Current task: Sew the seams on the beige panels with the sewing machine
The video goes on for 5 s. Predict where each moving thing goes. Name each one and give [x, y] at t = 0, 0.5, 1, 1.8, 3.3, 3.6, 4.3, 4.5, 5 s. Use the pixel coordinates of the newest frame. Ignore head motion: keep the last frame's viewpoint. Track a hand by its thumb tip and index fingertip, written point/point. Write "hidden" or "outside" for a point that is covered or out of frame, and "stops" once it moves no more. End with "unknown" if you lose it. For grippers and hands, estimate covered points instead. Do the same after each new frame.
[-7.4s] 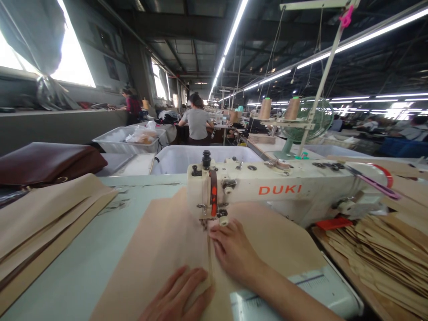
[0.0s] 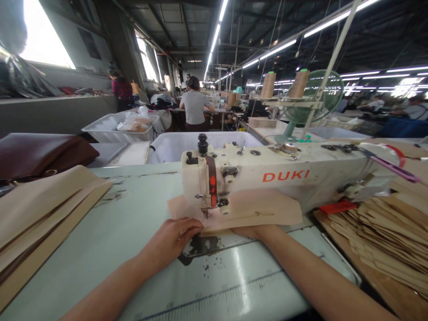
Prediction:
beige fabric panel with zipper: [234, 212] [233, 224] [244, 216] [233, 213] [236, 209] [235, 209] [237, 209] [236, 207] [237, 205]
left hand: [199, 227]/[206, 232] [204, 244]/[209, 241] [208, 273]/[208, 242] [203, 255]/[209, 227] [208, 259]/[211, 222] [208, 259]/[211, 222] [204, 259]/[211, 226] [203, 259]/[211, 226] [202, 255]/[210, 222]

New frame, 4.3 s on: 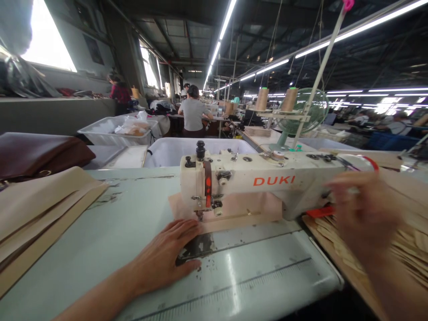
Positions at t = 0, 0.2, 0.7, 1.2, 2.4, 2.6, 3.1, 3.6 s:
beige fabric panel with zipper: [229, 212] [228, 210] [229, 209] [228, 208] [253, 302] [255, 305] [252, 292] [254, 302]
right hand: [333, 187]/[314, 186] [210, 235]/[204, 227] [212, 229]/[203, 222] [212, 229]/[202, 223] outside/[219, 316] outside/[214, 316] outside outside

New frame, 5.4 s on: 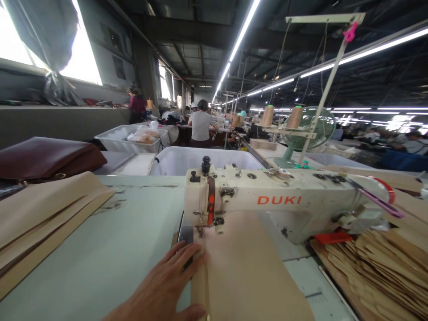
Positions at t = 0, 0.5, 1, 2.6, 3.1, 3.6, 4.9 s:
beige fabric panel with zipper: [244, 267] [238, 268] [239, 257] [237, 267] [234, 247] [234, 241] [232, 252]
left hand: [200, 309]/[207, 256] [195, 298]/[207, 262] [191, 277]/[204, 255] outside/[207, 274] [189, 298]/[203, 254] [196, 280]/[205, 242] [198, 276]/[208, 244]

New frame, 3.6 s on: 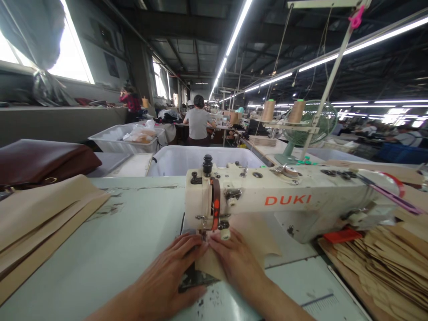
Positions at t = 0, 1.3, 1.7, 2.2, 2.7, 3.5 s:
beige fabric panel with zipper: [239, 243] [238, 255] [233, 285] [253, 285] [249, 278] [250, 299]
left hand: [201, 288]/[209, 246] [203, 283]/[212, 247] [196, 272]/[203, 251] [197, 289]/[206, 251] [197, 281]/[206, 243] [196, 288]/[204, 251]

